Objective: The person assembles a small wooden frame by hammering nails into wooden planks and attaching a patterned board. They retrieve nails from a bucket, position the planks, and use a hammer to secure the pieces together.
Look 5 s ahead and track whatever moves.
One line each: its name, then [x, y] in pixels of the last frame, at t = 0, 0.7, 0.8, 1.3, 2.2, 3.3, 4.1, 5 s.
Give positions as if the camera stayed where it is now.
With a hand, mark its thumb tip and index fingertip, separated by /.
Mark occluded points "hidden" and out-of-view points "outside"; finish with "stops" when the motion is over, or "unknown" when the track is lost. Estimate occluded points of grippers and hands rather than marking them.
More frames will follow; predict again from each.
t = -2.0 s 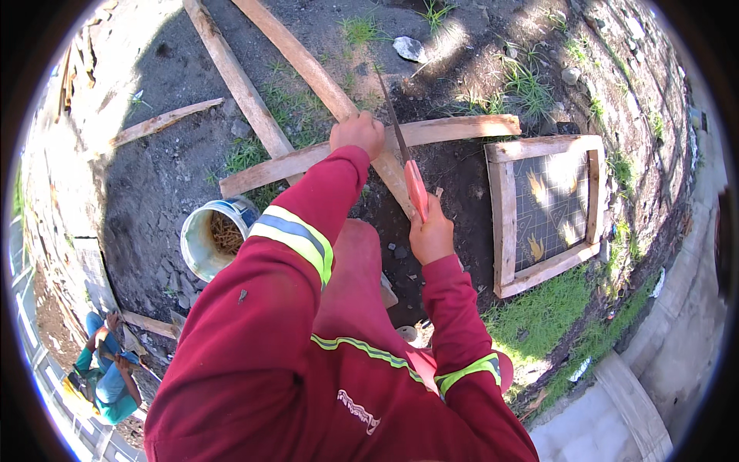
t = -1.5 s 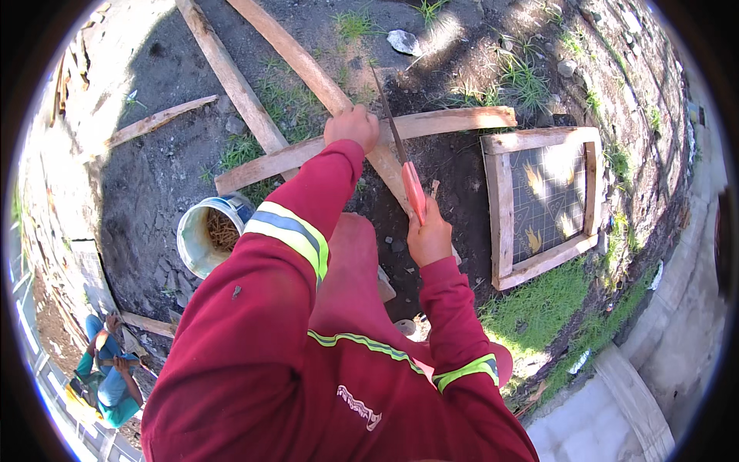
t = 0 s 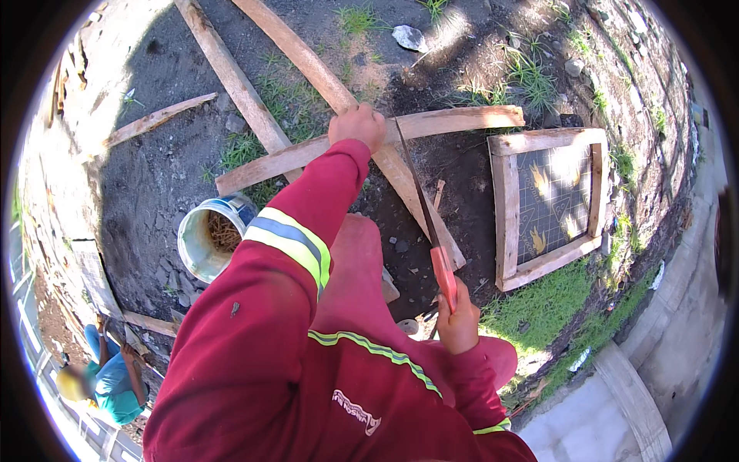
hand saw with orange-red handle: [432, 233] [408, 149] [408, 155] [410, 157] [407, 145] [426, 225] [407, 152] [404, 152]
right hand: [440, 285]/[450, 262] [421, 212]/[430, 197] [424, 226]/[432, 210] [425, 229]/[433, 211] [423, 215]/[430, 200] [434, 276]/[444, 256] [419, 217]/[427, 207] [417, 221]/[425, 206]

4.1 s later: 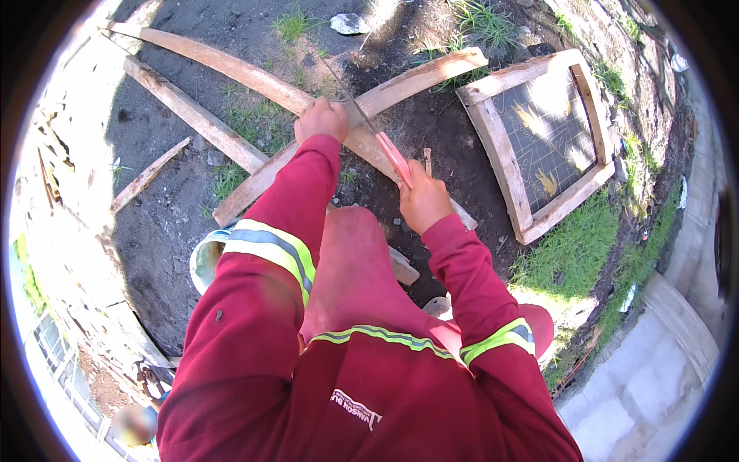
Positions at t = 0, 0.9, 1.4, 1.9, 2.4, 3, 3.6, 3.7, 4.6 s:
hand saw with orange-red handle: [375, 132] [375, 132] [372, 128] [374, 133] [375, 133] [418, 200] [421, 202] [384, 147] [414, 188]
right hand: [408, 191]/[414, 179] [409, 196]/[413, 179] [406, 189]/[409, 170] [408, 195]/[413, 177] [408, 194]/[414, 179] [440, 250]/[444, 226] [442, 251]/[447, 225] [420, 209]/[425, 193] [436, 239]/[441, 214]

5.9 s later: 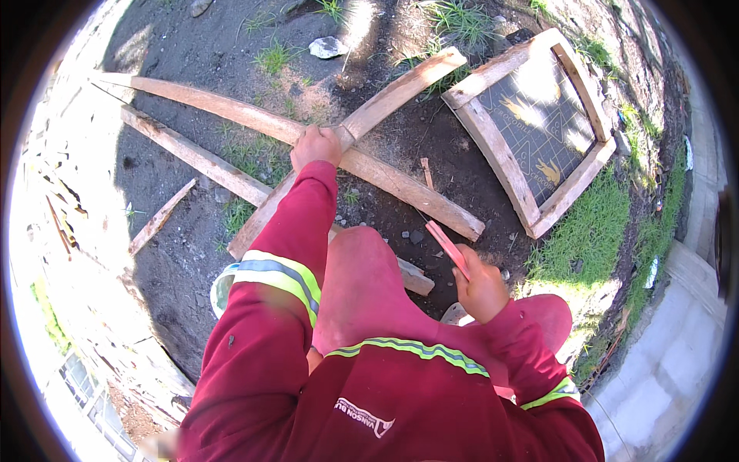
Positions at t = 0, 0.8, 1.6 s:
hand saw with orange-red handle: [421, 215] [369, 154] [401, 185]
right hand: [449, 261]/[451, 241] [411, 206]/[413, 189] [438, 239]/[439, 217]

